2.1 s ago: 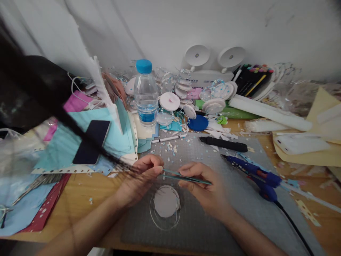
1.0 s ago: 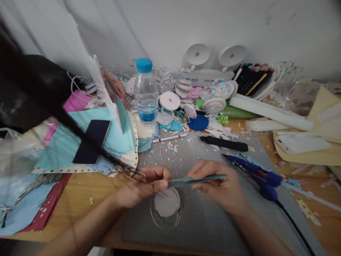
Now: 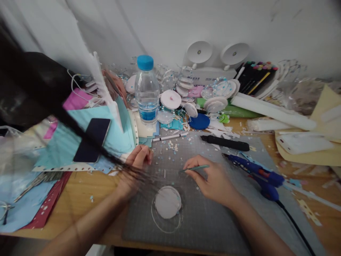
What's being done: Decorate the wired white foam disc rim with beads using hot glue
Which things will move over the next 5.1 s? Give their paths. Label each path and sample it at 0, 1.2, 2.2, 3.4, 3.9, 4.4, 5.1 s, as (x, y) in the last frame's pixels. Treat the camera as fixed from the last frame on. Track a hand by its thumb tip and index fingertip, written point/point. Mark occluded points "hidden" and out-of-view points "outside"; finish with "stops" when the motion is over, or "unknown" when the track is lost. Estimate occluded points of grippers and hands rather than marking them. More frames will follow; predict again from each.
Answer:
teal tweezers: (195, 169) (209, 170) (205, 171) (161, 189) (146, 190) (148, 191) (152, 193)
blue hot glue gun: (260, 174) (260, 174) (260, 174) (260, 174) (260, 174) (262, 170) (218, 166)
left hand: (150, 147)/(147, 159) (167, 168)/(168, 167) (170, 177)/(175, 181) (160, 166)/(154, 183) (157, 168)/(154, 181) (161, 171)/(156, 185) (163, 178)/(154, 190)
right hand: (188, 171)/(187, 172) (200, 171)/(203, 174) (200, 171)/(201, 171) (175, 196)/(155, 191) (262, 200)/(273, 191) (254, 177)/(270, 191) (205, 171)/(211, 182)

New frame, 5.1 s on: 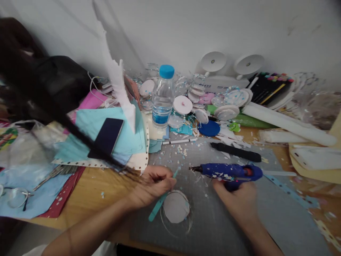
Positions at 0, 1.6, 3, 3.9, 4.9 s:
teal tweezers: (164, 194) (167, 198) (169, 192) (229, 171) (233, 184)
blue hot glue gun: (232, 174) (228, 177) (281, 196) stops
white foam disc with wire loops: (176, 207) (176, 207) (176, 207) (176, 207) (184, 204)
left hand: (176, 180)/(166, 192) (177, 185)/(164, 194) (173, 170)/(174, 183) (182, 180)/(182, 186) (186, 190)/(184, 189)
right hand: (217, 178)/(222, 189) (216, 179)/(218, 181) (257, 225)/(251, 214) (213, 168)/(212, 168) (220, 182)/(221, 184)

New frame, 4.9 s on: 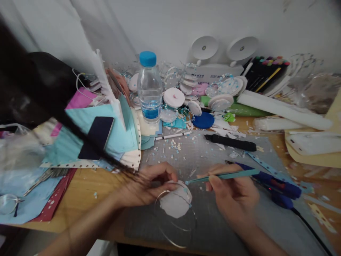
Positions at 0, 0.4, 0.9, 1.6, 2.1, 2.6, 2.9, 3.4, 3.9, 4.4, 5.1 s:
teal tweezers: (223, 176) (220, 181) (221, 185) (223, 185) (213, 171) (207, 170) (205, 170) (207, 163) (210, 159) (211, 165) (203, 165)
white foam disc with wire loops: (176, 200) (175, 200) (176, 202) (175, 198) (171, 192) (171, 192) (171, 194) (169, 192) (172, 186) (159, 197) (166, 183)
left hand: (176, 185)/(175, 185) (176, 188)/(174, 187) (176, 189)/(174, 187) (174, 185)/(172, 184) (173, 179)/(180, 178) (175, 182)/(184, 180) (175, 181)/(182, 180) (169, 176)/(177, 176) (163, 181)/(174, 166) outside/(159, 178) (160, 214)/(168, 168)
right hand: (210, 176)/(210, 177) (206, 182)/(205, 182) (203, 186)/(202, 185) (205, 186)/(206, 182) (203, 172)/(202, 171) (198, 172)/(196, 172) (195, 173)/(196, 173) (204, 162)/(201, 162) (201, 159)/(203, 155) (200, 162)/(204, 161) (194, 161)/(194, 163)

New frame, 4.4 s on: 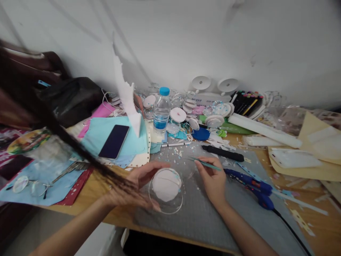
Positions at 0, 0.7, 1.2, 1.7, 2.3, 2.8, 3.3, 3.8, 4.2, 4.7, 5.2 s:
teal tweezers: (206, 164) (200, 164) (192, 164) (203, 161) (199, 165) (194, 169) (195, 167) (199, 164) (197, 166) (196, 168) (197, 164)
white foam disc with wire loops: (166, 184) (170, 180) (175, 192) (175, 193) (176, 198) stops
small white bead: hidden hidden hidden hidden (177, 159) (172, 164) (173, 165) (172, 165) (173, 163) (174, 164) (177, 163)
left hand: (158, 215)/(168, 166) (166, 196)/(173, 164) (167, 207)/(182, 172) (169, 174)/(179, 176) (172, 162)/(174, 163) (172, 166)/(172, 167) (172, 165)/(173, 168) (171, 163)/(172, 168) (172, 164)/(174, 165) (172, 166)/(174, 168) (173, 166)/(174, 170)
right hand: (198, 162)/(201, 161) (193, 161)/(194, 163) (185, 163)/(184, 163) (195, 159)/(198, 161) (193, 165)/(195, 165) (188, 171)/(189, 169) (190, 168)/(192, 166) (193, 165)/(196, 164) (192, 165)/(195, 165) (189, 168)/(191, 167) (193, 163)/(197, 165)

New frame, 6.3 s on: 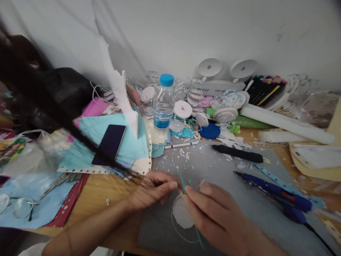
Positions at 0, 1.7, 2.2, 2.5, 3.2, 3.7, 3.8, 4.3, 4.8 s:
teal tweezers: (189, 205) (165, 201) (167, 202) (168, 202) (169, 203) (170, 202) (170, 201) (168, 204) (169, 205)
blue hot glue gun: (280, 195) hidden (218, 174) (223, 172) (223, 173) (223, 172) (225, 172) (225, 177) (224, 178)
small white bead: (177, 168) (176, 172) (178, 175) (179, 176) (181, 177) (180, 177) (180, 176) (181, 178) (182, 180)
left hand: (177, 182)/(178, 194) (175, 184)/(169, 196) (180, 188)/(167, 200) (179, 189)/(163, 194) (181, 189)/(164, 196) (181, 189)/(163, 194) (181, 189)/(163, 194) (182, 190)/(163, 197) (180, 193)/(164, 198)

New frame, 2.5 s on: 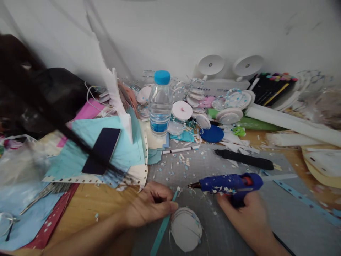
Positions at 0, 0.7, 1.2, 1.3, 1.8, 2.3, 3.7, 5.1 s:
teal tweezers: (165, 222) (166, 224) (167, 222) (167, 221) (165, 224) (166, 226) outside hidden
blue hot glue gun: (230, 185) (229, 186) (230, 186) (232, 186) (232, 193) (231, 194) (295, 210) (295, 210)
left hand: (178, 205)/(159, 211) (180, 206)/(160, 213) (180, 205)/(159, 210) (181, 206)/(159, 211) (182, 208)/(160, 215) (180, 211)/(161, 216) (208, 223)/(213, 255) unknown
right hand: (219, 191)/(221, 198) (217, 191)/(219, 198) (219, 191)/(222, 201) (220, 190)/(223, 202) (222, 193)/(220, 192) (222, 194)/(222, 187) outside/(305, 254) unknown

